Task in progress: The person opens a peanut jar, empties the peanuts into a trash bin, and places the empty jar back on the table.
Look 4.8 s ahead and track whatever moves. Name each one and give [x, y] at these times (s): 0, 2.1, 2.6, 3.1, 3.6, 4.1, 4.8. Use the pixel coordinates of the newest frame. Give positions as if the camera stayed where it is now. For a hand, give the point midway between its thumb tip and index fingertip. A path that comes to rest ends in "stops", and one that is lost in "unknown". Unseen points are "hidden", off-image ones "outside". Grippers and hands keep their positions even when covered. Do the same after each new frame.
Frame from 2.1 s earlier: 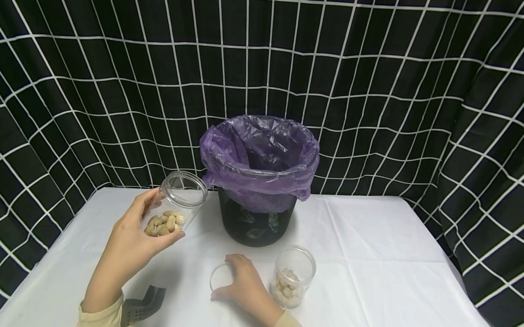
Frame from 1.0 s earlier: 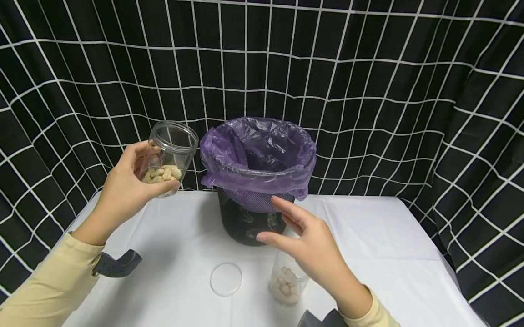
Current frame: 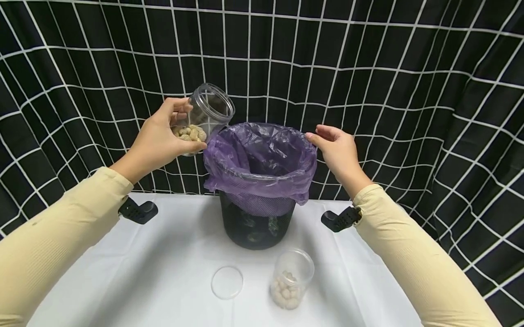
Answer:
clear plastic peanut jar: [203, 116] [237, 120] [244, 125] [245, 121] [250, 121] [251, 124] [252, 114]
left hand: [215, 128] [244, 121] [252, 125] [254, 126] [255, 124] [259, 125] [259, 122]
right hand: [319, 133] [315, 143] stops

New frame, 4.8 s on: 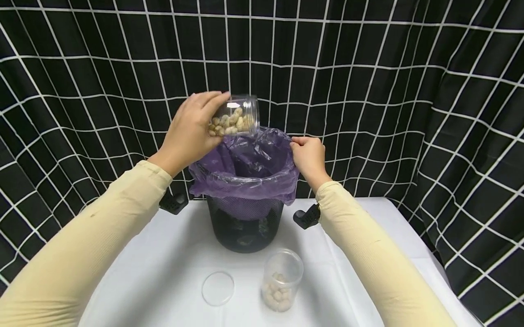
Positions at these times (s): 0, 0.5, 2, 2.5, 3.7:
clear plastic peanut jar: [232, 116] [229, 125] [228, 122] [231, 131] [230, 119]

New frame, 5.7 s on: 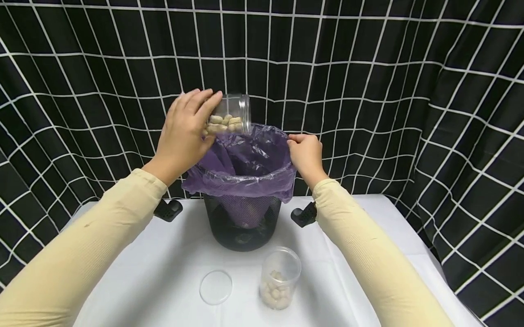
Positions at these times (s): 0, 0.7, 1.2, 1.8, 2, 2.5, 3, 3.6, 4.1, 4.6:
clear plastic peanut jar: [224, 115] [228, 135] [227, 122] [228, 135] [226, 133] [228, 135] [226, 125] [223, 123] [229, 134] [228, 136]

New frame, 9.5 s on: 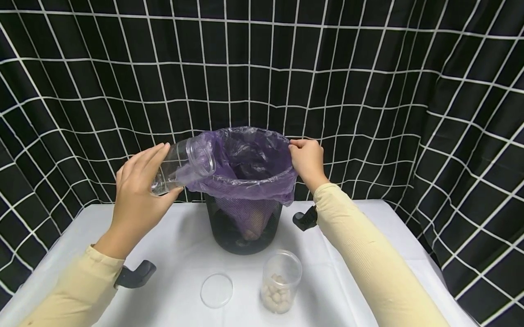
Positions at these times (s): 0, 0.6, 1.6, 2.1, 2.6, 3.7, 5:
clear plastic peanut jar: [183, 164] [167, 191] [149, 227] [159, 242] [163, 250] [169, 264] [167, 268]
left hand: [193, 168] [183, 192] [169, 224] [180, 239] [184, 249] [188, 261] [189, 261]

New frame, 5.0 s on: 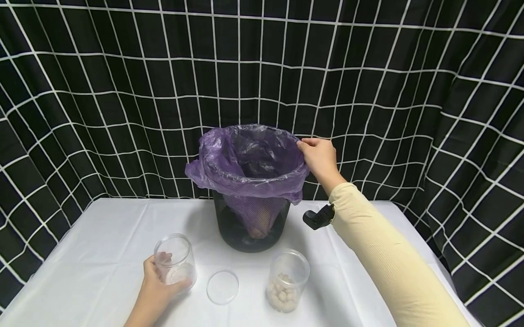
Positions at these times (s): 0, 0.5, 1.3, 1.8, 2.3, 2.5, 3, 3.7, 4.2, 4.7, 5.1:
clear plastic peanut jar with lid: [287, 281] [287, 281] [287, 281] [287, 281] [287, 281] [287, 281] [287, 281] [287, 280] [287, 280] [287, 278] [285, 269]
left hand: [196, 257] [196, 257] [183, 282] unknown
right hand: [308, 143] [309, 143] [331, 176] [333, 204] [322, 221] [317, 229] [306, 243] [301, 252] [298, 255] [298, 251] [300, 244]

